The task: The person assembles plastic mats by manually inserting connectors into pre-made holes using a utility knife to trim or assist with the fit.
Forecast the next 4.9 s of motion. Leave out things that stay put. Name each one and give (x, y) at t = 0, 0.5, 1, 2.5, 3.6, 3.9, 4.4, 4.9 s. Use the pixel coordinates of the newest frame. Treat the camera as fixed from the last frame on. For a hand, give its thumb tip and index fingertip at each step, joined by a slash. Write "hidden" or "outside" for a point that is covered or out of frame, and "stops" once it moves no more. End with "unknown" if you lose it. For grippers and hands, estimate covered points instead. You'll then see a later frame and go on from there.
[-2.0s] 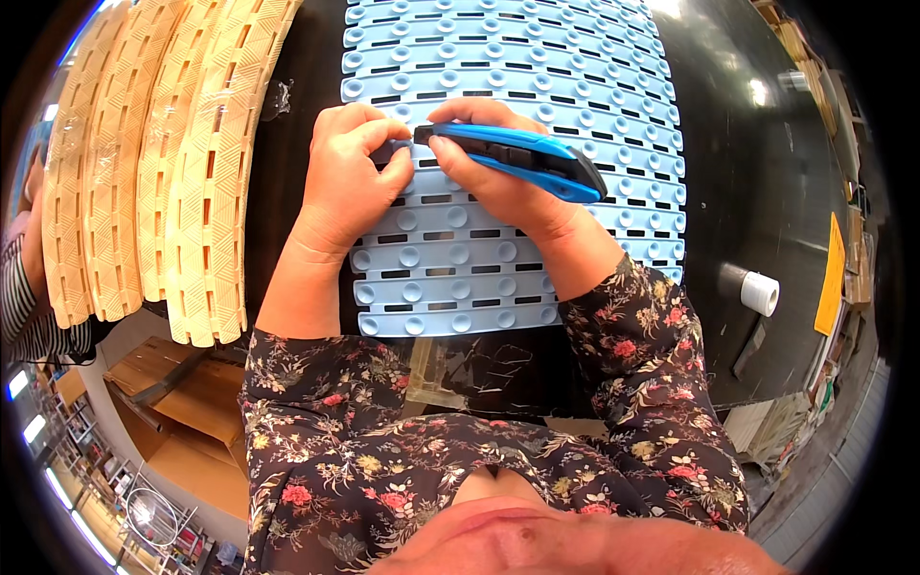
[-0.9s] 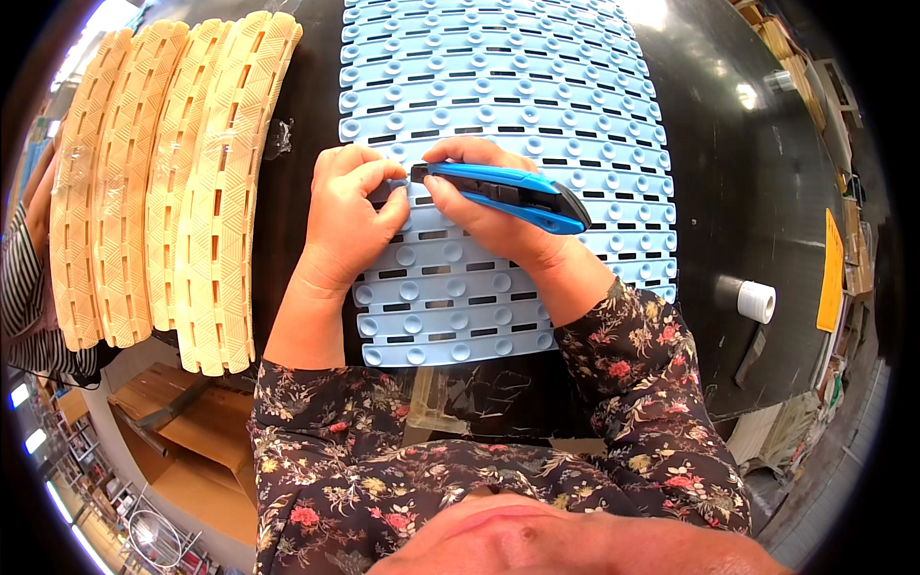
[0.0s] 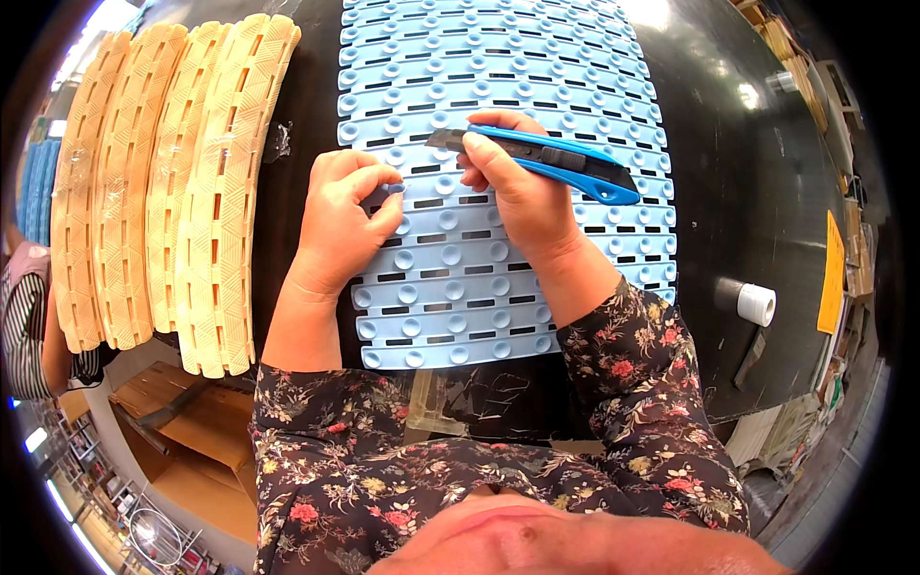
blue and black utility knife: (543, 158) (550, 152) (540, 149) (474, 119) (453, 106) (430, 95) (437, 98) (411, 94)
left hand: (391, 198)/(393, 185) (391, 201)/(425, 157) (375, 202)/(390, 135) (342, 194)/(375, 138) (333, 184)/(357, 132) (321, 174)/(337, 126) (319, 171)/(338, 127) (331, 188)/(348, 141)
right hand: (470, 140)/(469, 121) (483, 126)/(480, 112) (472, 122)/(471, 106) (425, 125)/(432, 113) (413, 116)/(424, 116) (392, 116)/(403, 108) (397, 117)/(410, 106) (374, 114)/(382, 101)

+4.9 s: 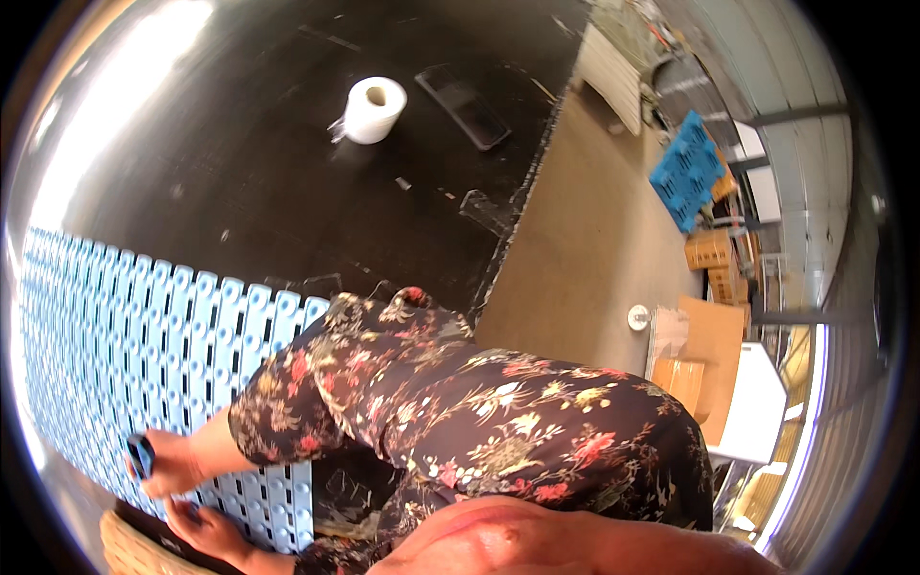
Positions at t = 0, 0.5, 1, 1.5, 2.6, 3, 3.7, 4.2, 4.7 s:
blue and black utility knife: (139, 454) (172, 420) (194, 438) (202, 453) stops
left hand: (197, 509)/(168, 491) (204, 484)/(178, 481) stops
right hand: (151, 487)/(144, 477) (174, 471)/(169, 461) (189, 474)/(178, 465) (194, 482)/(182, 472) stops

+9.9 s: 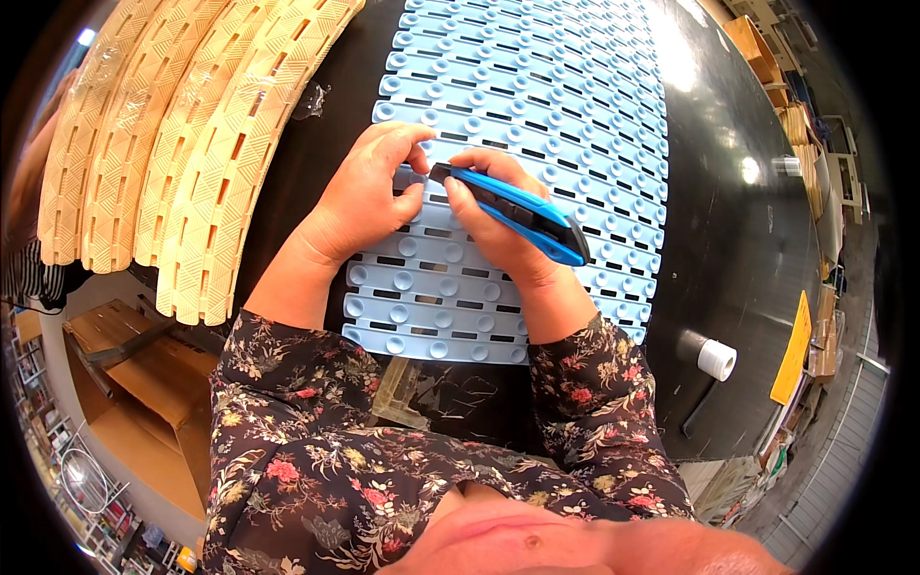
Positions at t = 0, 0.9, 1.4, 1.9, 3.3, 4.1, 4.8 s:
blue and black utility knife: (513, 208) (522, 189) (530, 183) (537, 184) (524, 211) (521, 214) (531, 211)
left hand: (414, 184)/(434, 138) (430, 180)/(447, 138) (435, 175)/(451, 134) (432, 174)/(447, 139) (421, 175)/(437, 155) stops
right hand: (456, 185)/(460, 167) (474, 180)/(479, 160) (480, 173)/(484, 154) (482, 173)/(485, 154) (462, 184)/(467, 164) (460, 185)/(465, 167) (470, 183)/(471, 166)

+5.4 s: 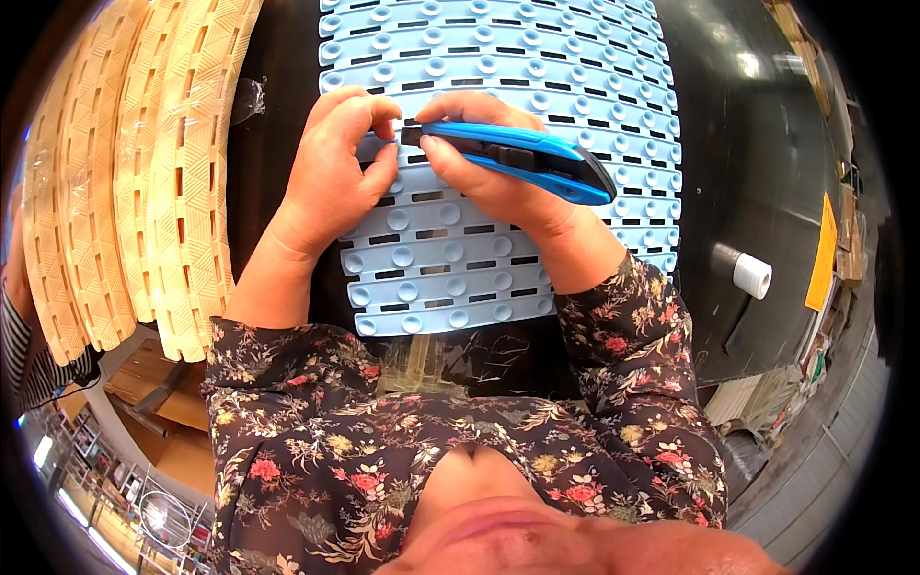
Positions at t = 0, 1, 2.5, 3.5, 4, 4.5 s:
blue and black utility knife: (512, 155) (512, 157) (537, 143) (575, 101) (559, 99) (546, 95)
left hand: (388, 146)/(396, 119) (389, 147)/(397, 118) (388, 150)/(394, 125) (375, 151)/(426, 109) (374, 141)/(370, 95) (370, 131)/(372, 107)
right hand: (429, 143)/(428, 120) (432, 144)/(429, 119) (452, 129)/(447, 108) (516, 66)/(503, 51) (497, 65)/(487, 49) (485, 65)/(470, 46)

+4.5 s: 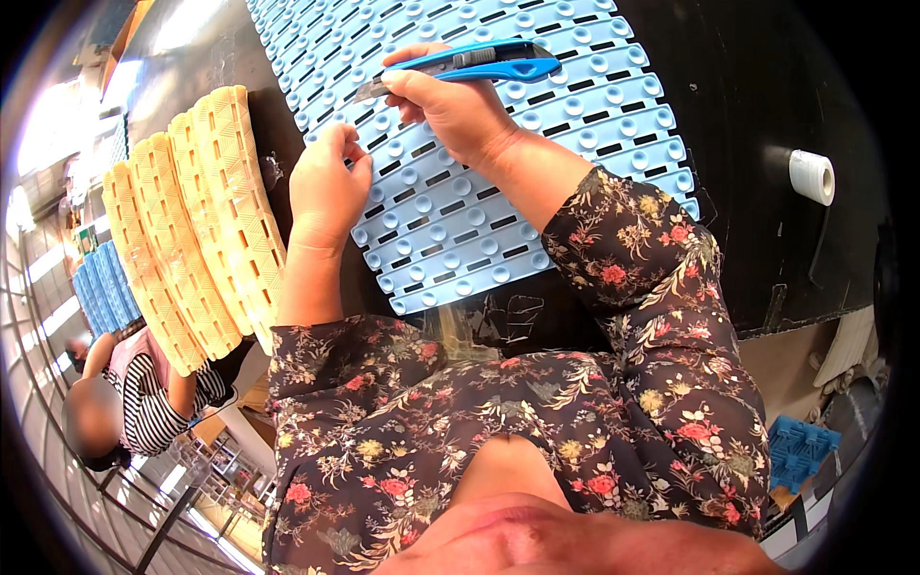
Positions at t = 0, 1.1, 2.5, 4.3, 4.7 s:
blue and black utility knife: (463, 66) (455, 69) (447, 93) (438, 142) (440, 140)
left hand: (362, 159)/(354, 141) (359, 157)/(349, 152) (356, 166)/(343, 170) (370, 163)/(361, 162) (371, 165)/(361, 162)
right hand: (387, 78)/(378, 67) (382, 84)/(373, 70) (370, 125)/(363, 106) (381, 162)/(374, 140) (381, 162)/(373, 140)

